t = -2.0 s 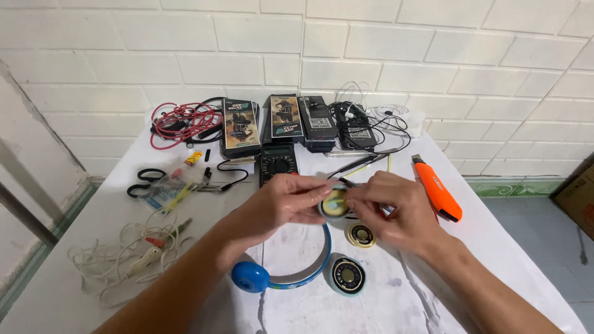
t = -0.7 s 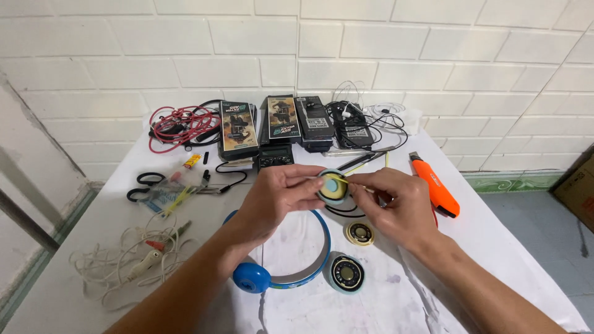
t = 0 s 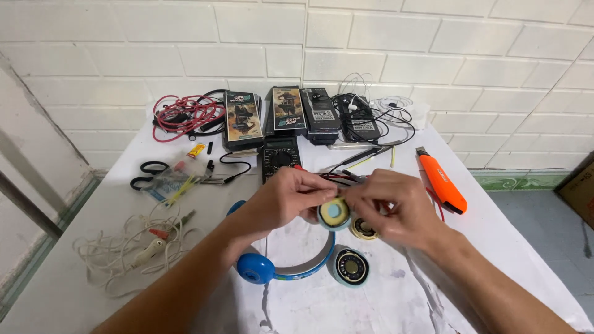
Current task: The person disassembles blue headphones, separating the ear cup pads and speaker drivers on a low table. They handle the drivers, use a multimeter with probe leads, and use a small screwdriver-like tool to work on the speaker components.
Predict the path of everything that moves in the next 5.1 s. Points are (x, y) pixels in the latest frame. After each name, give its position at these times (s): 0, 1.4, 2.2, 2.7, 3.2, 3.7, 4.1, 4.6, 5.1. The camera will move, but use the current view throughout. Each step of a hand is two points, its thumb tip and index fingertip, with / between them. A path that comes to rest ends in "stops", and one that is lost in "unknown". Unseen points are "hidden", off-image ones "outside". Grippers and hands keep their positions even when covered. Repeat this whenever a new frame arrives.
light blue ear pad with yellow foam: (333, 212) (316, 168) (303, 160) (309, 163) (319, 173) (322, 171) (319, 176) stops
light blue handled soldering tool: hidden (381, 191) (372, 188) (381, 155) (350, 181) (357, 184) (353, 198) (354, 194) (356, 201)
thin yellow stick: (341, 197) (384, 155) hidden hidden (389, 159) stops
left hand: (332, 193)/(340, 188) (310, 158)/(318, 148) (289, 157)/(303, 144) (293, 152)/(305, 148) (306, 159)/(322, 151) (314, 165)/(323, 159) (316, 165)/(321, 162) (310, 163)/(315, 160) (314, 165)/(317, 164)
right hand: (349, 204)/(346, 205) (388, 176)/(383, 160) (366, 198)/(370, 182) (382, 156)/(371, 145) (351, 187)/(338, 173) (351, 187)/(343, 164) (353, 206)/(332, 182) (354, 202)/(334, 178) (352, 208)/(333, 188)

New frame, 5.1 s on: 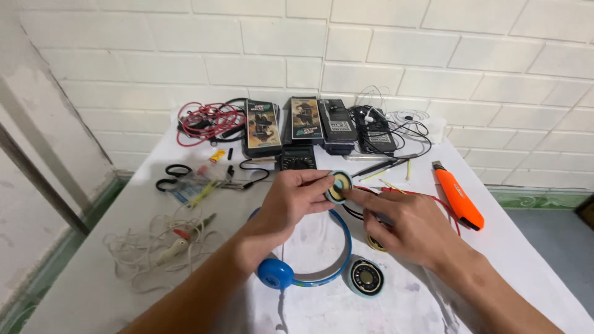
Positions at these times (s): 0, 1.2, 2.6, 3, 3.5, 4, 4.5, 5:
light blue ear pad with yellow foam: (339, 186) (337, 187) (343, 179) (342, 177) (330, 176) (305, 169) (305, 172) (297, 167)
light blue handled soldering tool: (373, 212) (374, 207) (381, 210) (376, 205) (365, 207) (340, 193) (346, 206) (336, 203)
left hand: (333, 174)/(335, 173) (335, 173)/(354, 155) (342, 171)/(353, 154) (343, 171)/(355, 152) (327, 169)/(337, 151) (307, 176)/(311, 148) (299, 168)/(309, 146) (285, 154)/(303, 138)
right hand: (368, 218)/(350, 197) (374, 219)/(350, 190) (370, 211)/(351, 187) (369, 210)/(350, 186) (355, 208)/(338, 182) (333, 200)/(317, 175) (337, 207)/(315, 182) (326, 204)/(308, 183)

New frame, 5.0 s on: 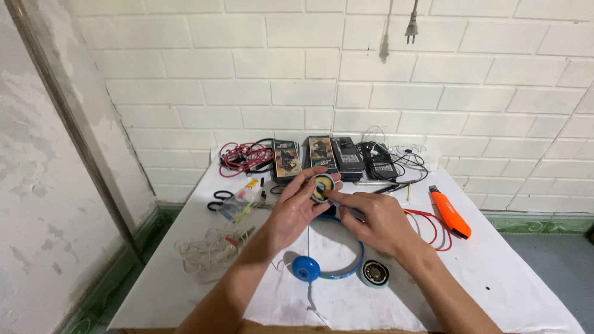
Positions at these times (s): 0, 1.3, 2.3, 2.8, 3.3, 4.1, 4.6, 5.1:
light blue ear pad with yellow foam: (322, 187) (321, 206) (328, 197) (330, 187) (328, 184) (331, 186) (328, 190) (330, 183)
light blue handled soldering tool: (351, 211) (349, 226) (353, 217) (357, 208) (352, 200) (354, 207) (353, 211) (348, 200)
left hand: (314, 178)/(325, 167) (325, 205)/(332, 188) (321, 187)/(331, 179) (326, 180)/(338, 168) (317, 181)/(334, 170) (327, 186)/(326, 176) (325, 186)/(324, 174) (326, 187)/(325, 167)
right hand: (344, 212)/(330, 198) (347, 229)/(330, 210) (345, 216)/(333, 201) (348, 207)/(339, 191) (346, 202)/(331, 185) (347, 202)/(334, 191) (345, 204)/(335, 196) (350, 204)/(337, 189)

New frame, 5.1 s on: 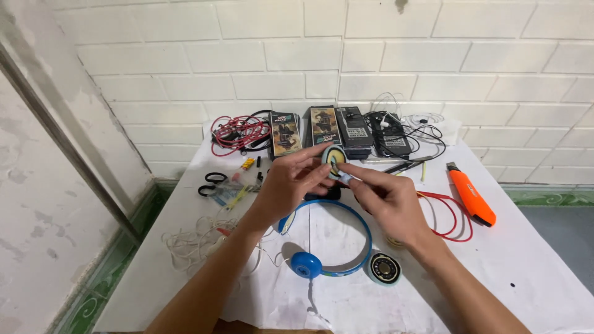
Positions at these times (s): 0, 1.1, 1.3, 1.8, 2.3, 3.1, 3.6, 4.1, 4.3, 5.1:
light blue ear pad with yellow foam: (334, 161) (327, 174) (326, 176) (327, 176) (328, 174) (323, 167) (307, 163) (311, 171) (317, 168) (337, 168)
light blue handled soldering tool: (355, 183) (359, 197) (362, 197) (361, 198) (363, 196) (363, 192) (361, 193) (357, 193) (355, 194) (362, 179)
left hand: (329, 168)/(328, 142) (317, 163)/(337, 156) (327, 176)/(341, 152) (331, 191)/(342, 170) (316, 159)/(336, 152) (327, 172)/(334, 142) (307, 153)/(321, 148) (310, 141)/(326, 159) (298, 134)/(331, 150) (325, 154)/(340, 139)
right hand: (358, 187)/(342, 169) (348, 193)/(333, 178) (349, 192)/(334, 178) (352, 192)/(333, 178) (351, 196)/(337, 178) (351, 189)/(336, 173) (359, 195)/(342, 180) (344, 189)/(332, 170) (346, 189)/(333, 171) (366, 182)/(355, 155)

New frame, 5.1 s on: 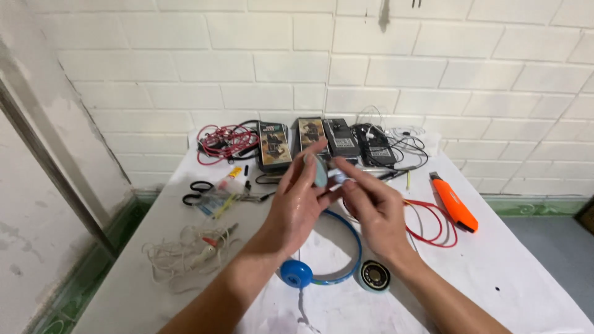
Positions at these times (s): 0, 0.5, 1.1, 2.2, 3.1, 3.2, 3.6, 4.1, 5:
light blue ear pad with yellow foam: (320, 171) (325, 162) (310, 167) (379, 223) (410, 262) (410, 263) (411, 265) (410, 269) (412, 187)
light blue handled soldering tool: (345, 181) (353, 162) (349, 182) (486, 259) (473, 283) (471, 282) (469, 282) (498, 276) (465, 228)
left hand: (309, 156)/(324, 142) (287, 142)/(318, 147) (292, 152)/(310, 151) (394, 217)/(394, 212) (413, 292)/(400, 249) (410, 289)/(403, 251) (406, 283)/(404, 255) (426, 304)/(423, 253) (392, 193)/(401, 156)
right hand: (349, 183)/(338, 157) (357, 164)/(344, 141) (342, 184)/(329, 167) (487, 268)/(471, 242) (454, 289)/(437, 267) (449, 286)/(435, 266) (456, 298)/(438, 280) (486, 289)/(477, 255) (440, 243)/(449, 222)

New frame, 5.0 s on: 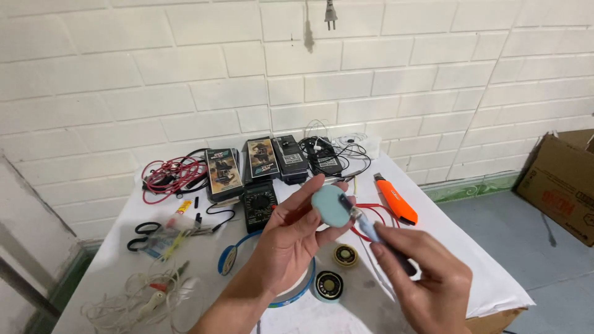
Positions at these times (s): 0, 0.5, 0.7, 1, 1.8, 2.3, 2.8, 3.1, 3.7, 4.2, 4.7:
light blue ear pad with yellow foam: (330, 205) (320, 202) (319, 201) (319, 202) (370, 280) (371, 289) stops
light blue handled soldering tool: (376, 237) (330, 238) (326, 241) (326, 241) (438, 264) (416, 277) stops
cream-rimmed speaker driver: (345, 255) (345, 255) (345, 255) (345, 255) (345, 255) (345, 255) (343, 261) (345, 258) (328, 191) (275, 177) (276, 180)
blue headphones: (268, 269) (268, 269) (268, 269) (268, 269) (268, 269) (268, 269) (240, 272) stops
left hand: (316, 213)/(320, 177) (310, 214)/(310, 175) (309, 212)/(311, 175) (312, 216)/(317, 177) (377, 304)/(384, 268) (270, 322)/(266, 303) (212, 323)/(236, 277) (277, 268)/(273, 233) (325, 213)/(322, 194) (265, 178)/(279, 167) (273, 182)/(275, 161)
right hand: (373, 251)/(377, 230) (350, 240)/(351, 220) (348, 239)/(351, 216) (347, 240)/(348, 220) (444, 274)/(439, 254) (395, 301)/(389, 262) (339, 277)/(340, 252) (342, 275)/(343, 251) (371, 214)/(371, 196) (348, 212)/(350, 201) (350, 188)/(346, 184)

